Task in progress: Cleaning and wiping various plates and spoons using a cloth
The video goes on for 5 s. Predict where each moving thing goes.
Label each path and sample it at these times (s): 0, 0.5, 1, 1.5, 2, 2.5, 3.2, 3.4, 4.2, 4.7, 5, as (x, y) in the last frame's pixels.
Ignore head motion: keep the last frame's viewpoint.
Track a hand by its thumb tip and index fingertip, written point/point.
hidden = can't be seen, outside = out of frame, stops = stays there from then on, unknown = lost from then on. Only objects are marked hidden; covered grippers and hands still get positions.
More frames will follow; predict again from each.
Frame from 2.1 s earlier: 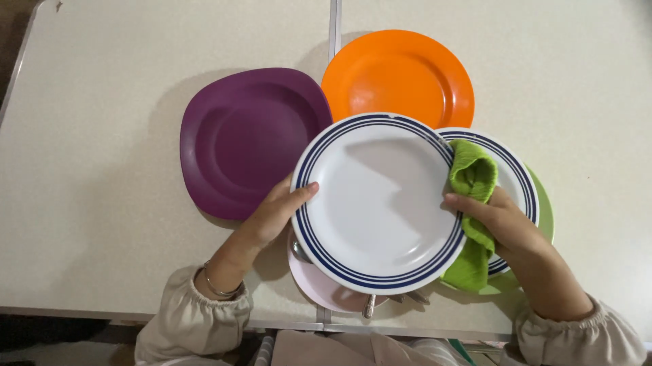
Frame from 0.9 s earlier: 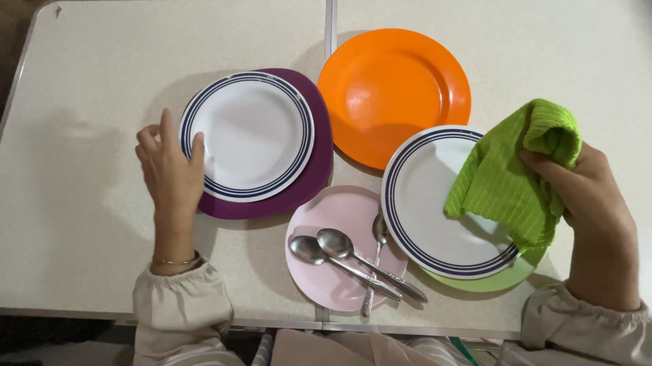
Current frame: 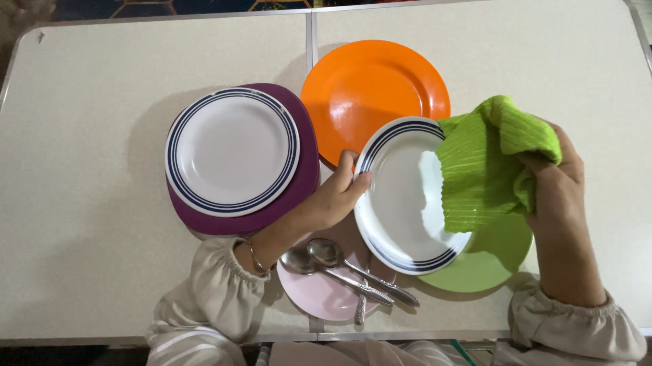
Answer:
white plate with blue rim stripes: (418, 195) (414, 236) (358, 192) (372, 202) (368, 211) (346, 175) (372, 224) (360, 216) (385, 211) (354, 176) (331, 160)
green cloth: (491, 163) (387, 208) (411, 182) (348, 230) (409, 127) (352, 252) (338, 242) (355, 251) (482, 185) (455, 152) (430, 161)
left hand: (369, 176)/(359, 176) (347, 229)/(351, 182) (293, 228)/(289, 182) (307, 241)/(307, 189) (302, 255)/(300, 198) (282, 248)/(282, 203) (300, 265)/(313, 216) (290, 249)/(300, 214) (264, 208)/(302, 222) (300, 248)/(322, 244) (283, 233)/(294, 213)
right hand: (516, 154)/(520, 125) (388, 286)/(357, 233) (450, 254)/(410, 219) (384, 310)/(319, 266) (432, 206)/(389, 160) (407, 328)/(361, 295) (388, 316)/(319, 284) (395, 334)/(337, 297) (524, 202)/(488, 172) (439, 132)/(439, 125) (410, 125)/(410, 140)

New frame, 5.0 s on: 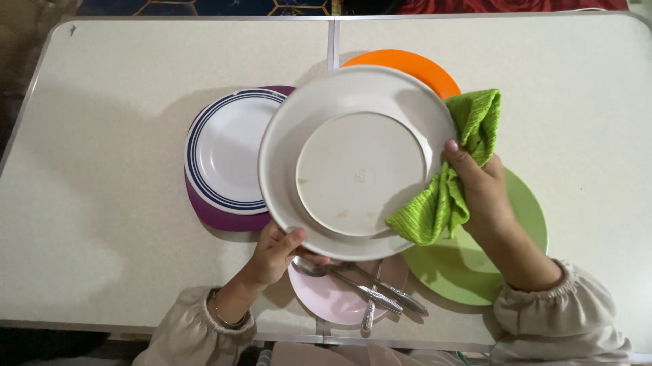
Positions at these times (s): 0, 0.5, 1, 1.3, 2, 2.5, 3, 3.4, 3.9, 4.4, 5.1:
white plate with blue rim stripes: (359, 164) (368, 181) (374, 196) (395, 208) (371, 204) (387, 216) (379, 219) (386, 240) (395, 235) (364, 205) (361, 211)
green cloth: (458, 171) (473, 169) (452, 139) (382, 200) (430, 172) (389, 236) (397, 214) (418, 192) (390, 254) (459, 173) (412, 246)
left hand: (301, 233)/(312, 215) (314, 250)/(332, 241) (326, 272)/(346, 260) (333, 280)/(350, 272) (325, 295)/(343, 280) (324, 286)/(343, 275) (322, 283)/(338, 274) (335, 307)/(344, 306) (322, 297)/(341, 280) (291, 268)/(311, 259) (288, 245)/(309, 252)
right hand: (440, 133)/(439, 149) (455, 154)/(465, 140) (418, 201)/(437, 137) (373, 268)/(338, 250) (429, 208)/(430, 161) (372, 295)/(344, 279) (383, 256)/(356, 235) (384, 235)/(382, 197) (373, 313)/(346, 299) (441, 222)/(417, 192) (389, 337)/(350, 285)

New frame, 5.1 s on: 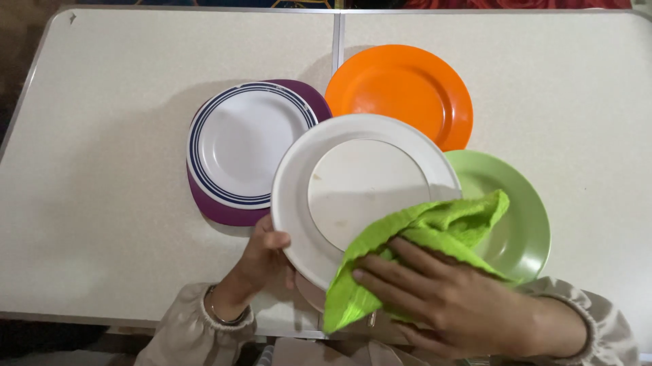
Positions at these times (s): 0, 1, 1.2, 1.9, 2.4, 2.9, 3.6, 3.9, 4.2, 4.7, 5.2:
white plate with blue rim stripes: (367, 206) (346, 163) (278, 147) (247, 160) (252, 149) (249, 142) stops
green cloth: (418, 242) (457, 203) (452, 196) (583, 165) (559, 151) (609, 129) (521, 123) (429, 185) (379, 180) (407, 196) (364, 239)
light green plate: (499, 219) (499, 219) (499, 219) (467, 227) (488, 207) (494, 132) (400, 190) (399, 197) (384, 186) (386, 191) (392, 195)
left hand: (293, 240)/(313, 247) (277, 213)/(252, 177) (218, 185)/(197, 146) (189, 166)/(189, 150) (203, 169)/(181, 156) (275, 212)/(266, 183) (335, 257)/(333, 265) (343, 266)/(363, 257) (332, 254)/(346, 249) (332, 258)/(352, 238) (331, 262)/(351, 243)
right hand: (394, 332)/(356, 281) (430, 192)/(430, 196) (442, 215)/(467, 217) (478, 181)/(501, 172) (522, 164)/(521, 166) (570, 112)/(572, 105) (477, 123)/(505, 121) (393, 243)/(360, 221) (375, 248)/(375, 192) (433, 226)/(416, 210) (395, 267)/(356, 250)

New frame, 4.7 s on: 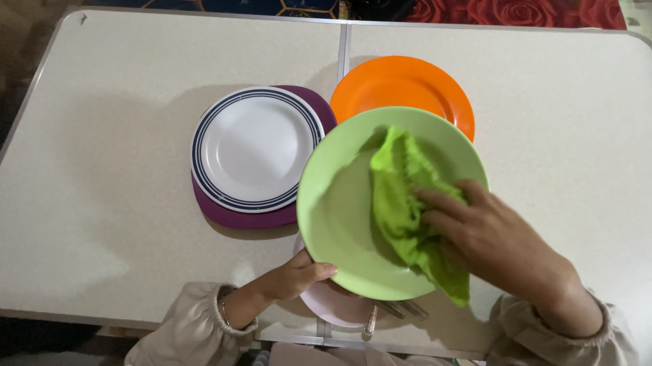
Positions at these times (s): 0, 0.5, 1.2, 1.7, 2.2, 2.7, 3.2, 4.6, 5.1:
green cloth: (413, 208) (369, 250) (363, 247) (414, 182) (387, 245) (380, 217) (432, 172) (430, 212) (467, 193)
light green plate: (392, 203) (398, 207) (405, 221) (404, 237) (390, 212) (414, 262) (386, 223) (369, 209) (362, 182)
left hand: (336, 269)/(355, 248) (335, 272)/(354, 254) (339, 282)/(357, 262) (330, 283)/(352, 250) (314, 267)/(341, 239) (327, 302)/(353, 276) (316, 273)/(346, 240) (268, 223)/(296, 199) (258, 218)/(277, 184)
right hand: (438, 240)/(422, 223) (399, 280)/(361, 262) (394, 284)/(359, 262) (431, 232)/(405, 193) (433, 286)/(392, 262) (428, 274)/(384, 251) (455, 221)/(428, 184) (462, 251)/(442, 241) (452, 168)/(453, 189)

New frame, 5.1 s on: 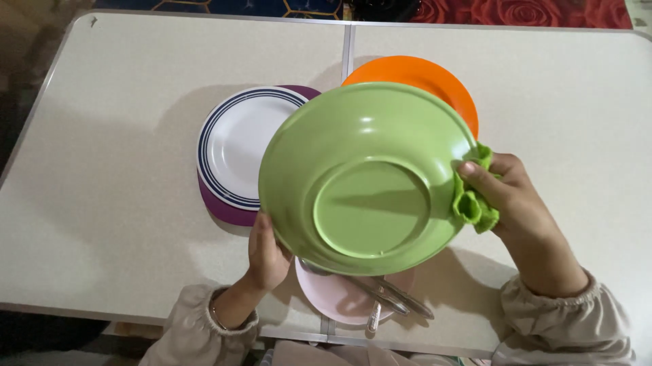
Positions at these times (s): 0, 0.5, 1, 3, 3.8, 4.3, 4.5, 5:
green cloth: (474, 191) (456, 134) (357, 255) (581, 105) (421, 137) (454, 119) (463, 122) (407, 223)
light green plate: (369, 180) (355, 206) (391, 266) (261, 137) (267, 144) (259, 141) stops
orange plate: (418, 75) (418, 75) (418, 75) (418, 75) (412, 120) (443, 106) (441, 106) (378, 214)
left hand: (265, 216)/(284, 183) (263, 229)/(293, 203) (317, 246)/(337, 256) (249, 186)/(255, 183) (279, 212)/(279, 181) (292, 252)/(326, 243) (304, 210)/(361, 210) (263, 210)/(301, 189)
right hand: (459, 167)/(460, 188) (450, 169)/(445, 149) (376, 303)/(346, 297) (602, 11)/(591, 16) (405, 193)/(408, 164) (446, 165)/(452, 165) (464, 170)/(458, 159) (418, 285)/(409, 268)

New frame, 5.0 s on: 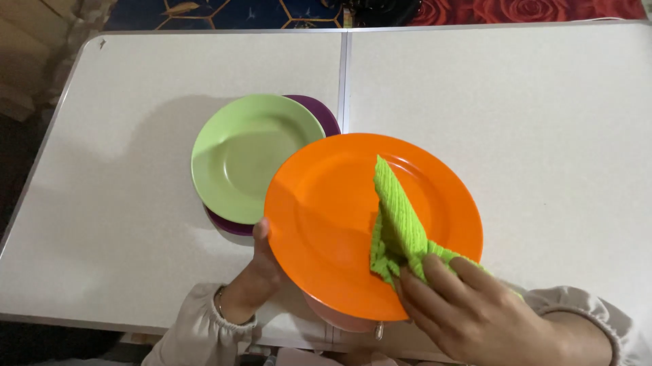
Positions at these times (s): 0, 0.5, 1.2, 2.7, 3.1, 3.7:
green cloth: (402, 234) (380, 187) (392, 229) (365, 184) (354, 273) (346, 203)
orange plate: (373, 226) (396, 258) (356, 203) (386, 242) (367, 211) (379, 244)
left hand: (264, 223)/(301, 199) (314, 286)/(346, 256) (277, 251)/(301, 215) (300, 283)/(321, 266) (283, 263)/(312, 231) (298, 288)/(328, 248)
right hand: (416, 297)/(407, 279) (377, 243)/(369, 213) (422, 268)/(400, 258) (377, 233)/(353, 204) (382, 301)/(368, 296) (363, 243)/(343, 220)

